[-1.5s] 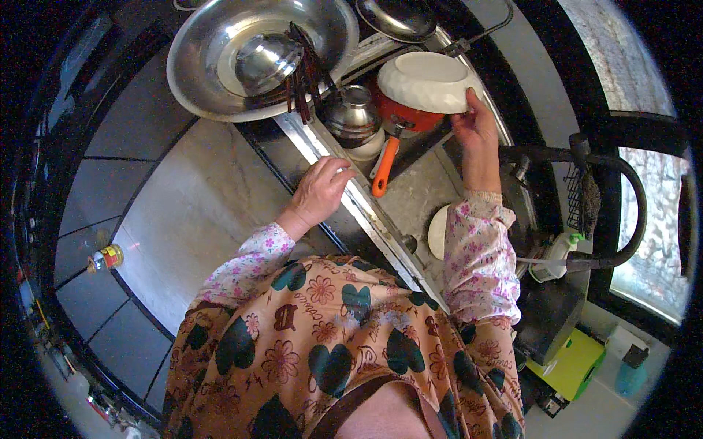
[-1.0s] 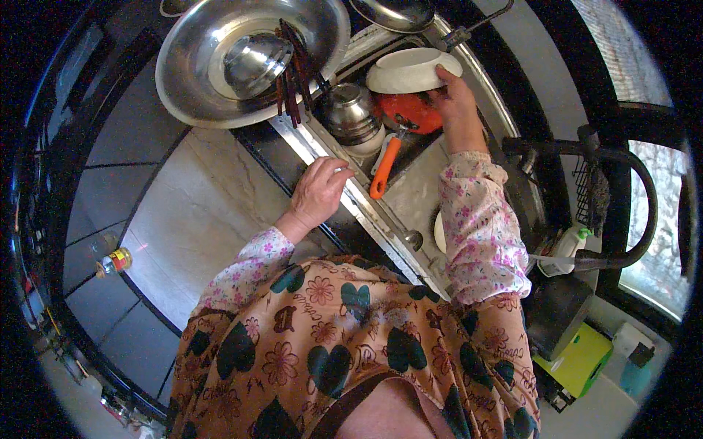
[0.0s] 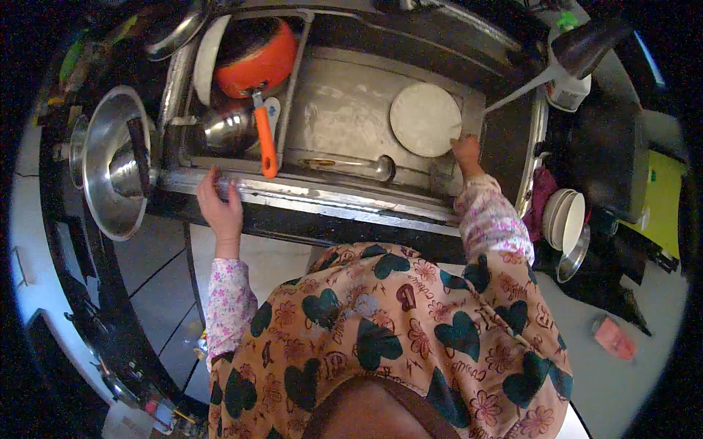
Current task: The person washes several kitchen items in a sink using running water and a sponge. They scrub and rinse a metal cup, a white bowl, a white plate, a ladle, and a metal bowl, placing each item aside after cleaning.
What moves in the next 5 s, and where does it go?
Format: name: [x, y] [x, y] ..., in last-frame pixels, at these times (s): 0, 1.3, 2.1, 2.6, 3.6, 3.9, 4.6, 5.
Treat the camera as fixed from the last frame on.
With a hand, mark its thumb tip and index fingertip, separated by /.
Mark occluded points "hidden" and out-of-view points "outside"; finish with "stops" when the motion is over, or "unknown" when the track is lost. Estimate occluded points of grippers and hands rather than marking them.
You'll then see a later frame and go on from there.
white deep plate: [425, 119] [427, 107] [432, 121] [450, 125] [472, 100] [469, 98] [446, 119] [451, 128]
gray scouring sponge: hidden [439, 171] [421, 138] [459, 118] [456, 124] [431, 153] [471, 105] [462, 102]
left hand: [231, 182]/[214, 170] [399, 95]/[392, 84] [396, 103]/[398, 107] [419, 96]/[412, 96] [444, 81]/[435, 69] [441, 88]/[433, 73] [414, 98]/[414, 97] [423, 104]/[420, 101]
right hand: [449, 140]/[454, 132] [442, 178]/[438, 172] [425, 142]/[425, 135] [460, 99]/[464, 93] [458, 115]/[458, 115] [432, 143]/[427, 141] [468, 114]/[468, 106] [466, 107]/[468, 95]

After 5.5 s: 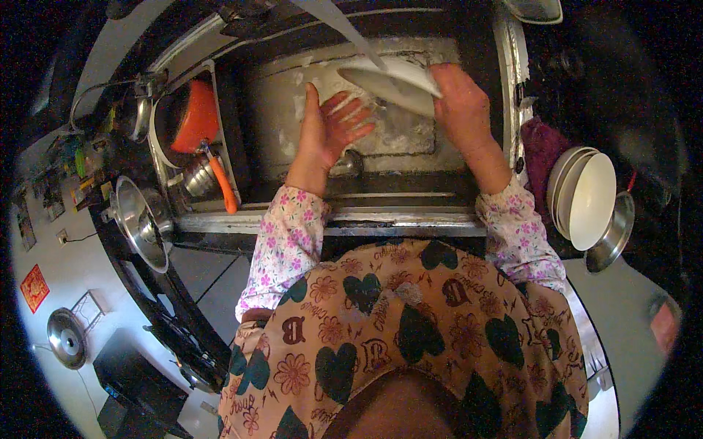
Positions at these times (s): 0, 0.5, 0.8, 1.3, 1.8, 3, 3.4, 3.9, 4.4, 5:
white deep plate: [391, 85] [403, 85] [405, 97] [387, 108] [367, 96] [378, 99] [376, 94] [351, 80] [377, 98] [390, 85]
gray scouring sponge: [408, 75] [411, 89] [405, 50] [394, 65] [383, 81] [398, 53] [393, 64] [385, 81] [413, 61] [373, 84]
left hand: [318, 86]/[340, 93] [378, 94]/[376, 77] [392, 123]/[382, 91] [379, 138]/[367, 107] [357, 123]/[342, 96] [355, 125]/[357, 100] [364, 122]/[356, 100] [333, 101]/[338, 84] [343, 121]/[344, 105] [376, 124]/[367, 98]
right hand: [432, 89]/[432, 70] [407, 136]/[399, 106] [401, 54]/[389, 36] [377, 69]/[373, 52] [382, 101]/[378, 70] [389, 43]/[392, 38] [392, 56]/[388, 32] [380, 95]/[377, 59] [411, 66]/[406, 43] [357, 120]/[351, 86]

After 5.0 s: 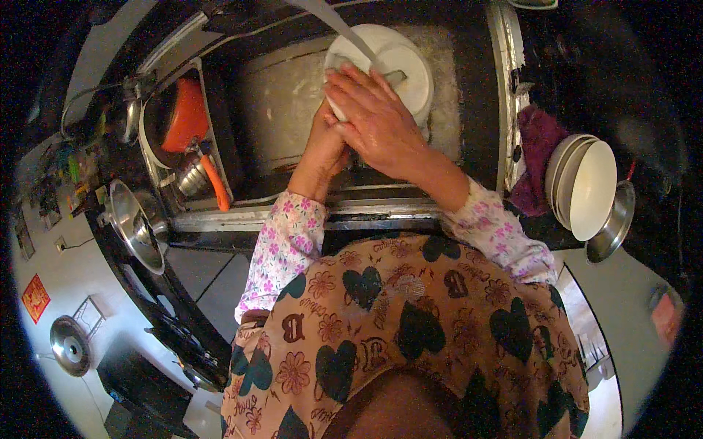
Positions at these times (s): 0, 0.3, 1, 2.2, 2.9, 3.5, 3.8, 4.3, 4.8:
white deep plate: [380, 75] [384, 89] [368, 81] [382, 104] [357, 91] [383, 66] [406, 54] [408, 71] [430, 63]
gray scouring sponge: [362, 74] [388, 66] [433, 56] [398, 59] [382, 44] [412, 96] [395, 130] hidden hidden
left hand: [367, 115]/[357, 89] [370, 143]/[366, 118] [315, 97]/[336, 92] [331, 90]/[333, 84] [329, 87]/[313, 53] [344, 68]/[332, 55] [368, 63]/[355, 46] [357, 73]/[363, 69] [376, 79]/[372, 78]
right hand: [346, 111]/[339, 77] [405, 34]/[399, 36] [421, 70]/[431, 40] [402, 54]/[405, 37] [389, 52]/[386, 39] [411, 76]/[410, 72] [393, 110]/[382, 107] [437, 102]/[440, 91] [454, 112]/[461, 91]

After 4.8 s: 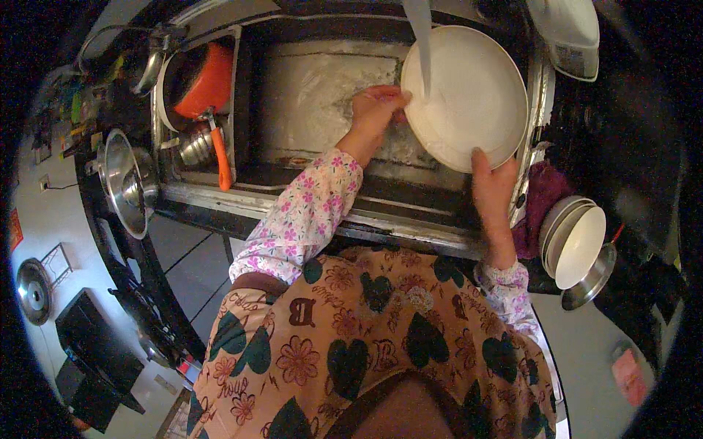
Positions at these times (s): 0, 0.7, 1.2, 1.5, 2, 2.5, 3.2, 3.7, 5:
white deep plate: [465, 99] [439, 98] [404, 88] [423, 98] [413, 91] [427, 81] [128, 114] [155, 103] [146, 107]
left hand: [410, 99]/[406, 97] [383, 100]/[370, 107] [400, 137]/[404, 122] [405, 111]/[404, 98] [344, 132]/[337, 122] [237, 194]/[232, 191] [212, 195]/[207, 192] stops
right hand: [475, 150]/[485, 132] [452, 151]/[459, 127] [438, 91]/[433, 95] [463, 83]/[473, 80] [445, 68]/[444, 62] [446, 61]/[454, 52] [123, 77]/[137, 60] [152, 77]/[162, 64] [226, 96]/[242, 86]

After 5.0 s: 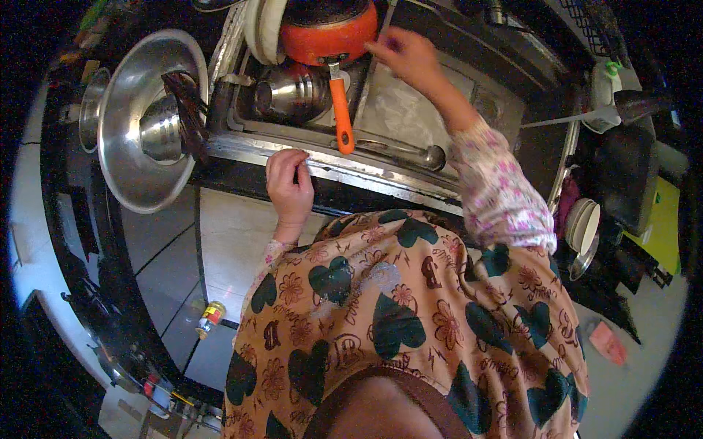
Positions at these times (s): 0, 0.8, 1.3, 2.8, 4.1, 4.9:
metal ladle with wooden handle: [398, 149] [465, 109] [480, 113] [510, 102] [506, 98] [507, 139]
left hand: [301, 163]/[304, 157] [333, 150]/[338, 138] [491, 135]/[507, 123] [501, 116]/[497, 113] [507, 117]/[500, 113] [330, 162]/[332, 153]
right hand: [367, 52]/[381, 52] [497, 114]/[499, 112] [502, 132]/[499, 134] [505, 102]/[498, 98] [498, 103]/[489, 101] [502, 161]/[508, 143]

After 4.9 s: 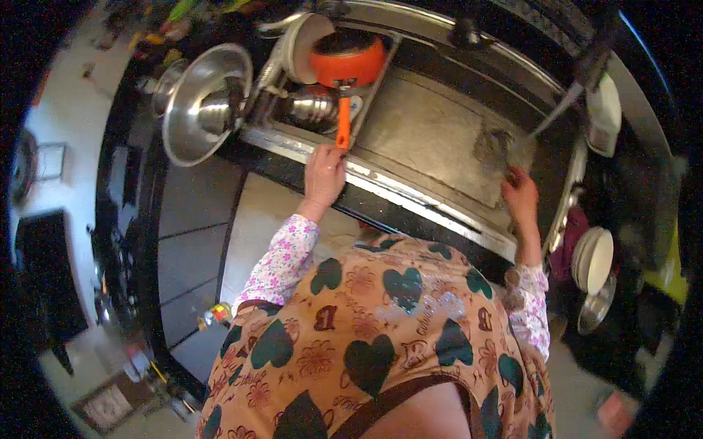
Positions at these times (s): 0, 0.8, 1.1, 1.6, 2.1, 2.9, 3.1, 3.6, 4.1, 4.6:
metal ladle with wooden handle: [505, 157] [343, 106] stops
left hand: [340, 162]/[342, 154] [339, 159]/[335, 151] [345, 156]/[335, 140] [333, 158]/[330, 143] [331, 161]/[328, 145] [333, 160]/[327, 146] [333, 161]/[329, 147] [338, 155]/[335, 140] [337, 150]/[333, 136] [335, 140]/[326, 127]
right hand: [504, 183]/[512, 166] [374, 139]/[376, 123] [484, 181]/[488, 176] [485, 159]/[484, 150] [471, 155]/[472, 150] [482, 155]/[483, 155] [484, 153]/[484, 153] [487, 163]/[484, 156] [476, 197]/[481, 197] [496, 221]/[497, 215]

